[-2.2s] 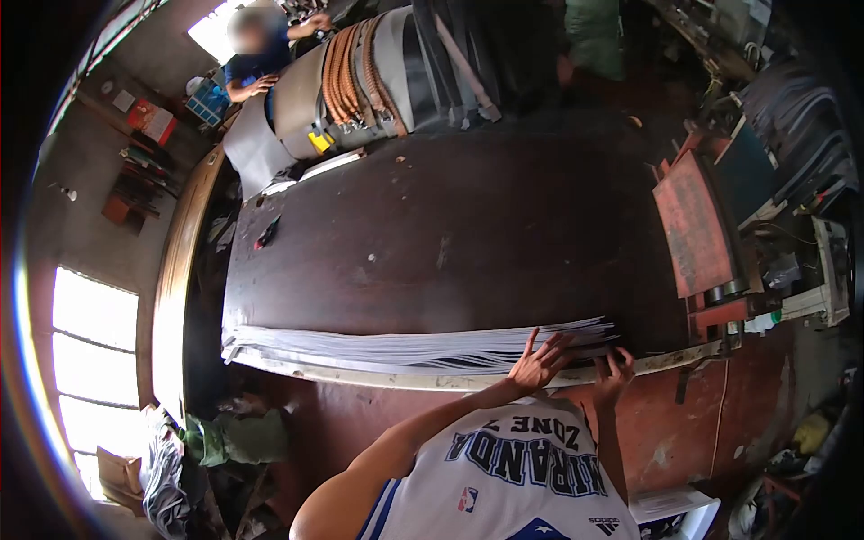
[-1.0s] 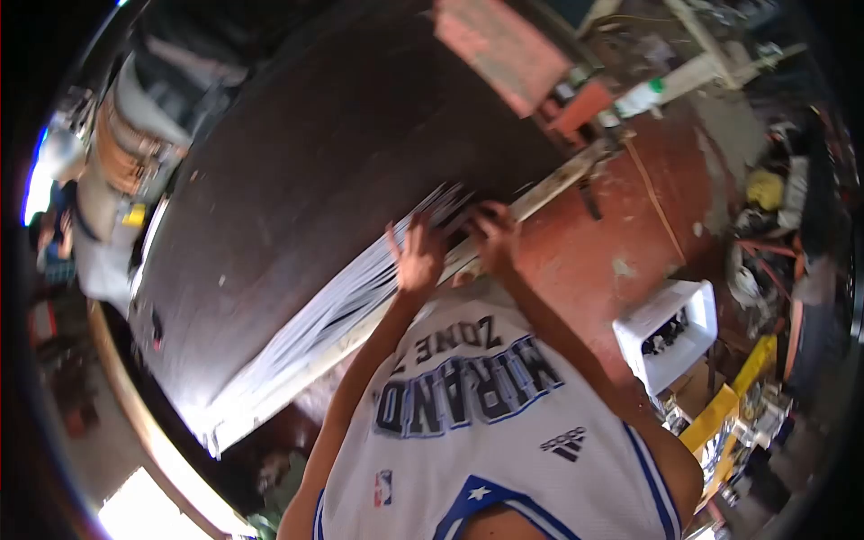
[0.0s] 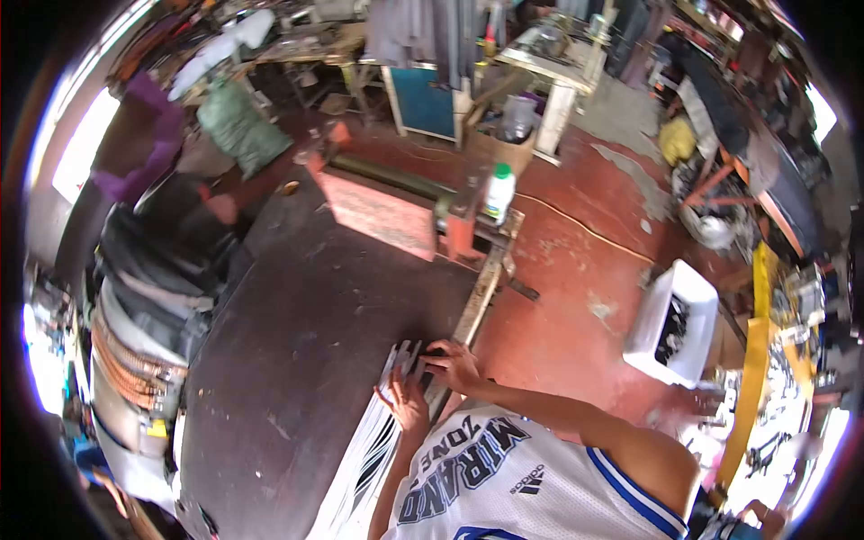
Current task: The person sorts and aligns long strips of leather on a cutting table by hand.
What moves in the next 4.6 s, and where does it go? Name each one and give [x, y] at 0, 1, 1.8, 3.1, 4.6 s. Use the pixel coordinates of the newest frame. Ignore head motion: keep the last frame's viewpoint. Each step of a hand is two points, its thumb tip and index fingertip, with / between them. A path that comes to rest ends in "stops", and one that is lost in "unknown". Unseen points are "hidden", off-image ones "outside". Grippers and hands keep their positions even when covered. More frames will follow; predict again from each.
bundle of long gray leather strips: [358, 479] [356, 476] [355, 459] stops
right hand: [427, 370]/[420, 359] [432, 366]/[425, 357] [427, 349]/[420, 334] [424, 349]/[416, 335] [424, 359]/[416, 345]

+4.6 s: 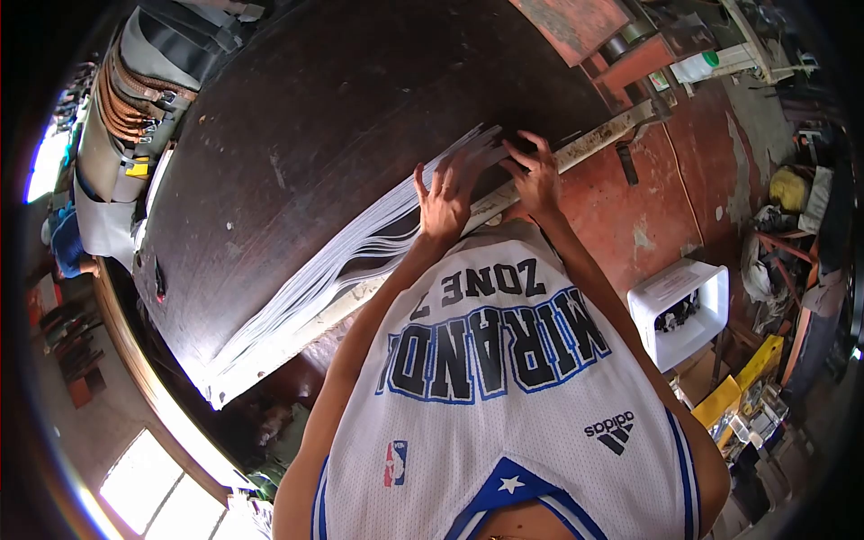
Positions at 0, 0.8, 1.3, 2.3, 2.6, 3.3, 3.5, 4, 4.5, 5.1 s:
bundle of long gray leather strips: [348, 247] [347, 250] [345, 257] [329, 267] [310, 290] [286, 302] [273, 316] [258, 330] [261, 333] [256, 340]
left hand: [465, 188]/[479, 161] [449, 199]/[458, 171] [449, 200]/[456, 171] [454, 202]/[464, 171] [460, 199]/[467, 169] [300, 315]/[288, 294] [263, 351]/[246, 332] [231, 374]/[220, 389] [228, 379]/[228, 397] [219, 383]/[209, 390]
right hand: [501, 163]/[502, 142] [492, 170]/[492, 152] [490, 169]/[491, 148] [499, 162]/[490, 145] [501, 160]/[493, 144] [509, 154]/[507, 136] [519, 149]/[518, 130] [546, 145]/[548, 120] [542, 151]/[545, 127] [550, 148]/[553, 126]

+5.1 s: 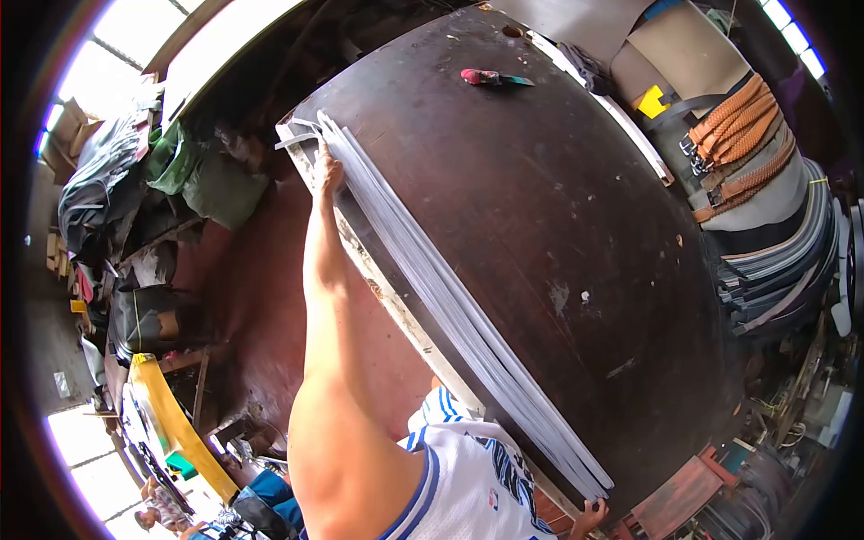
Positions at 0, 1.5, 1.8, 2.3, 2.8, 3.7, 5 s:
bundle of long gray leather strips: [432, 281] [539, 409] [560, 433] [567, 441] [566, 439] [557, 432] [551, 419]
left hand: [333, 157]/[317, 131] [512, 429]/[542, 421] [533, 433]/[560, 435] [545, 440]/[569, 442] [543, 437]/[567, 444] [550, 450]/[568, 453] [548, 442]/[566, 441]
right hand: [589, 500]/[600, 498] [587, 494]/[600, 494] [588, 493]/[600, 494] [587, 492]/[599, 491] [587, 491]/[599, 489] [587, 490]/[599, 489] [586, 483]/[601, 481]

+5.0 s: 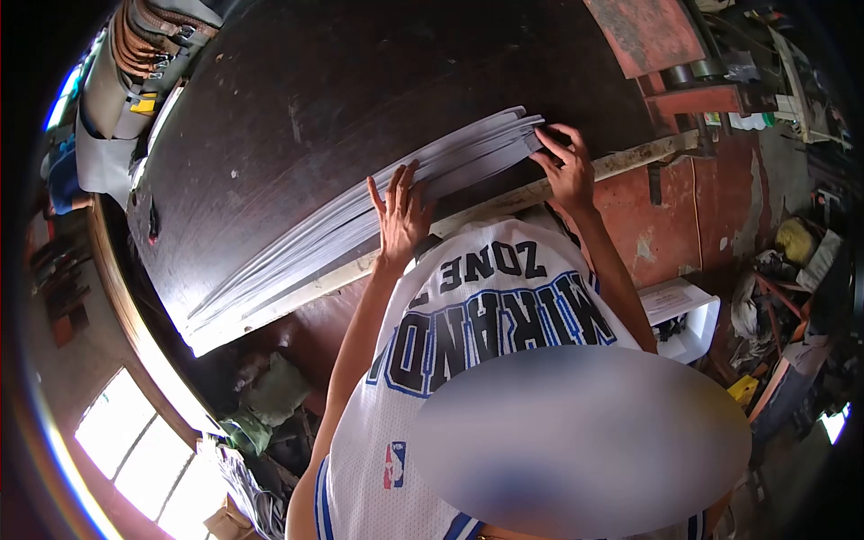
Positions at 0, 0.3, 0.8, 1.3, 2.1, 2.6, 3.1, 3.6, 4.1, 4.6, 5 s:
bundle of long gray leather strips: [348, 219] [338, 221] [314, 231] [305, 235] [286, 245] stops
left hand: [430, 203]/[421, 184] [417, 208]/[413, 192] [402, 214]/[406, 194] [379, 219]/[383, 199] [362, 224]/[354, 208] [364, 222]/[355, 207] [362, 225]/[349, 206] [355, 225]/[355, 204] [346, 230]/[346, 209] stops
right hand: [532, 155]/[537, 130] [517, 159]/[522, 133] [502, 162]/[507, 136] [476, 170]/[482, 143] [443, 177]/[445, 152] [441, 177]/[442, 152] [438, 178]/[439, 153] [438, 180]/[441, 157] [428, 183]/[431, 160] stops

